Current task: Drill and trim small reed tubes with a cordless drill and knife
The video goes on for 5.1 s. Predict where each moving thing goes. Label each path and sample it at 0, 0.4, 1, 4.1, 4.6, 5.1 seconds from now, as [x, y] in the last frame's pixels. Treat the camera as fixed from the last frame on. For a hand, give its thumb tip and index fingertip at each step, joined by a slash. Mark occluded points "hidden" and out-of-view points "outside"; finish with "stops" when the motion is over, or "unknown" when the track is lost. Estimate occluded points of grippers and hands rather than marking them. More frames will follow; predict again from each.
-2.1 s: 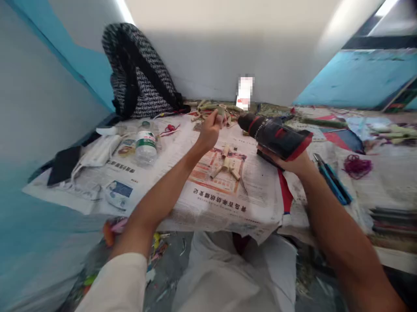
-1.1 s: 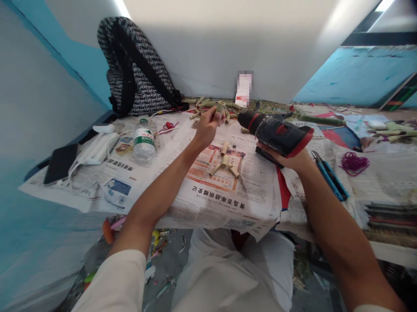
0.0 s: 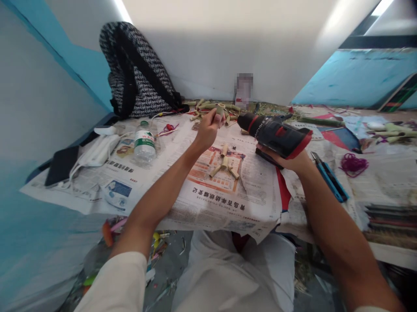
black and red cordless drill: [275, 138] [276, 141] [275, 126] [297, 116] [289, 119] [287, 127]
short pale green reed tube: [220, 114] [221, 111] [218, 110] hidden [207, 87] [226, 114]
right hand: [256, 148]/[257, 139] [263, 149]/[262, 145] [260, 137]/[259, 132] [276, 121]/[282, 129] [268, 131]/[275, 136] unknown

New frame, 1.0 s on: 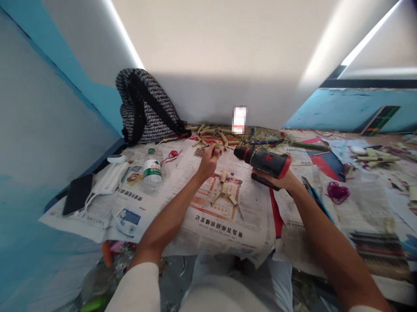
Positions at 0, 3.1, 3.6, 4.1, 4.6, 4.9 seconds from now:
black and red cordless drill: [266, 164] [283, 156] [277, 159] [275, 165] [274, 171] [274, 173]
short pale green reed tube: [218, 148] hidden [209, 134] [225, 151] [221, 149] [221, 152]
right hand: [253, 173]/[253, 167] [266, 160]/[272, 163] [260, 168]/[267, 170] unknown

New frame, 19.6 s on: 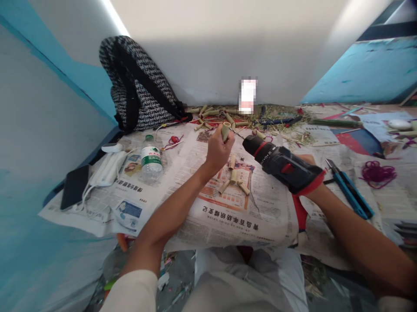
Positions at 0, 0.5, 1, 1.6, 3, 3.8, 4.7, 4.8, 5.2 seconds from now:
black and red cordless drill: hidden hidden [286, 164] [270, 178] [268, 180] [268, 181] [270, 178] [271, 177] [268, 179]
left hand: [232, 134]/[227, 140] [231, 134]/[226, 140] [237, 136]/[232, 141] [245, 135]/[228, 143] [242, 135]/[229, 145] [242, 135]/[229, 145] [246, 134]/[229, 143] [246, 133]/[227, 145] [247, 136]/[228, 145]

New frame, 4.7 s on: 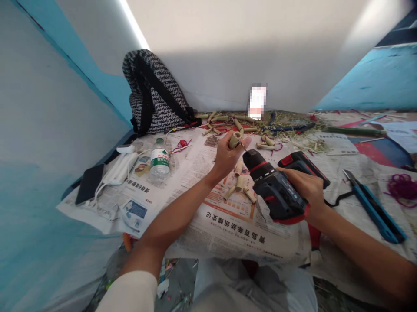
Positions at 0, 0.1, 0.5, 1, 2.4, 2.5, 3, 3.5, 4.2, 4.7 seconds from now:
left hand: [253, 139]/[236, 148] [253, 138]/[233, 150] [254, 141]/[234, 150] [251, 138]/[232, 151] [251, 142]/[231, 152] [252, 142]/[231, 152] [247, 140]/[230, 152] stops

